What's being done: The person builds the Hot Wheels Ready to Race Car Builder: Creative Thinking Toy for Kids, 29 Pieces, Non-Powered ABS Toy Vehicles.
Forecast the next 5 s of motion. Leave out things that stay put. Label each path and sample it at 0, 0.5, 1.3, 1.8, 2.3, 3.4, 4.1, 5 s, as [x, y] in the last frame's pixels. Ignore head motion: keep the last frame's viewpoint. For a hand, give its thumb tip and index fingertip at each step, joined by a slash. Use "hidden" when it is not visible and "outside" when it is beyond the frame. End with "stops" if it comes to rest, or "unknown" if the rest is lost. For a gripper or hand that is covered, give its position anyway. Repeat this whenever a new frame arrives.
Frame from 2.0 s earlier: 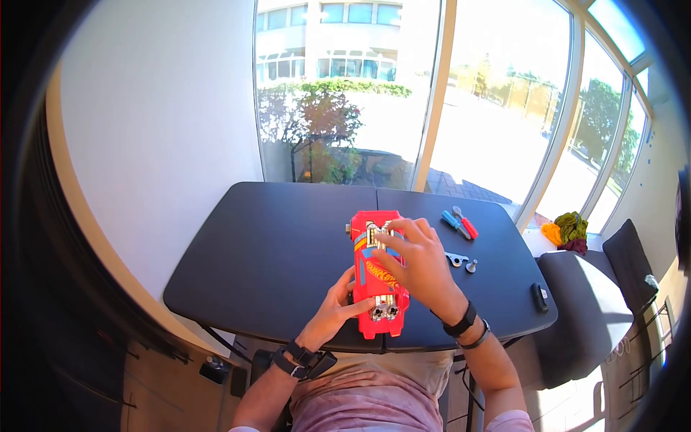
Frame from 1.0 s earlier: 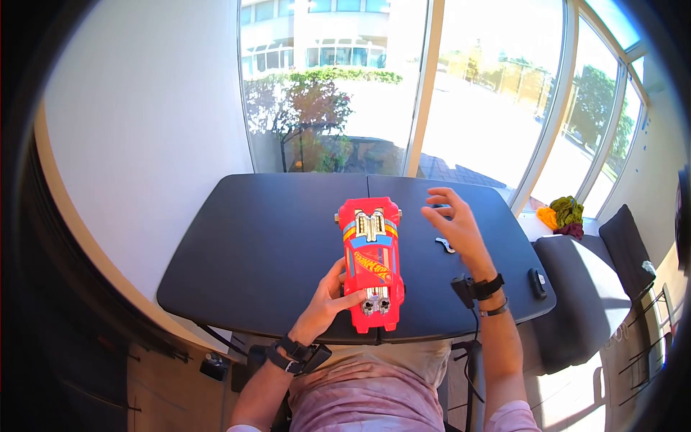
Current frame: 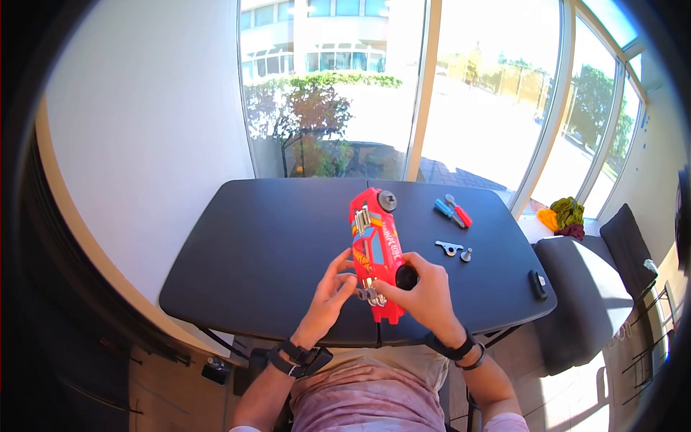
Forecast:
red toy car with yellow underside: [378, 255] [350, 269] [360, 272] [365, 277] stops
gray plastic bumper piece: [449, 247] [449, 247] [440, 229] [360, 216] [365, 218] [362, 221] stops
gray plastic screw: [466, 255] [466, 255] [466, 255] [466, 255] hidden [403, 206] [360, 228] [361, 228]
left hand: [352, 277]/[352, 253] [335, 284]/[355, 258] [341, 280]/[357, 264] [348, 284]/[363, 266] [349, 283]/[368, 266] [343, 281]/[365, 270] [345, 283]/[360, 267] [343, 283]/[359, 267]
right hand: [377, 285]/[397, 264] [420, 240]/[419, 234] [442, 239]/[443, 234] [372, 238]/[368, 223] [401, 216]/[397, 198] [407, 215]/[407, 202] [366, 241]/[365, 223] [372, 241]/[372, 220]

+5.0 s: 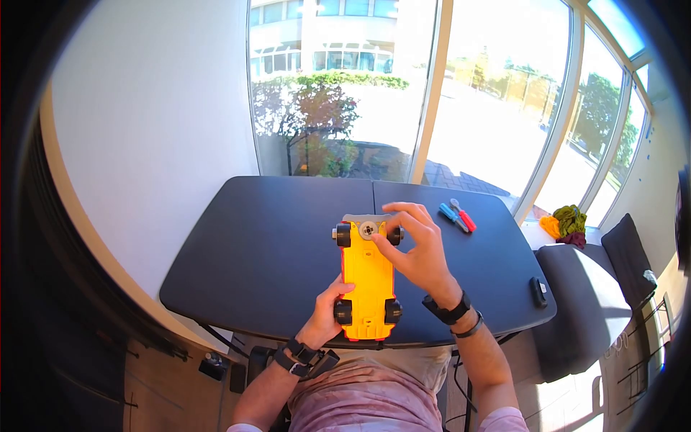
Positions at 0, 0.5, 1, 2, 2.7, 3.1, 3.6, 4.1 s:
red toy car with yellow underside: [368, 279] [369, 279] [369, 280] [366, 280] [377, 292] [395, 267] [389, 267] [381, 268]
left hand: [349, 284]/[364, 268] [350, 285]/[366, 269] [348, 286]/[365, 270] [344, 284]/[365, 271] [373, 304]/[377, 256] [351, 260]/[360, 249] [340, 255]/[369, 268] [347, 260]/[370, 269]
right hand: [379, 243]/[381, 222] [374, 240]/[370, 218] [371, 239]/[368, 221] [369, 238]/[363, 219] [439, 259]/[403, 292] [411, 283]/[400, 261] [438, 259]/[399, 260] [447, 257]/[398, 262]

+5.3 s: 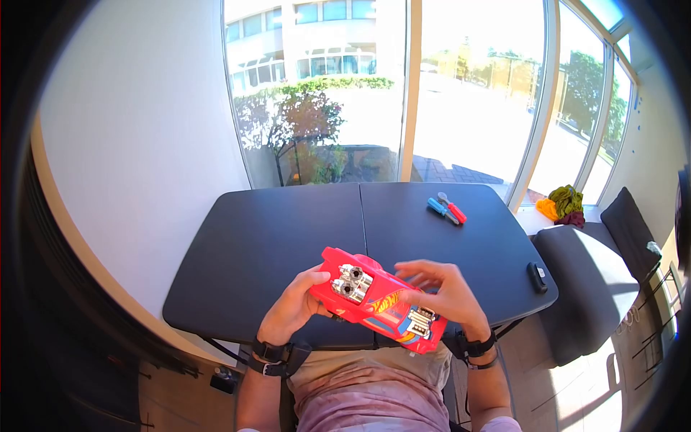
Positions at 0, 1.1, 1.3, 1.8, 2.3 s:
red toy car with yellow underside: [378, 300] [373, 255] [371, 258] stops
left hand: [324, 272]/[343, 264] [358, 282]/[357, 263] [359, 284]/[356, 264] [352, 285]/[348, 265] [339, 273]/[330, 256]
right hand: [401, 301]/[400, 268] [393, 264]/[393, 262] [389, 265]/[388, 265] [382, 271]/[383, 268] [441, 257]/[447, 249]

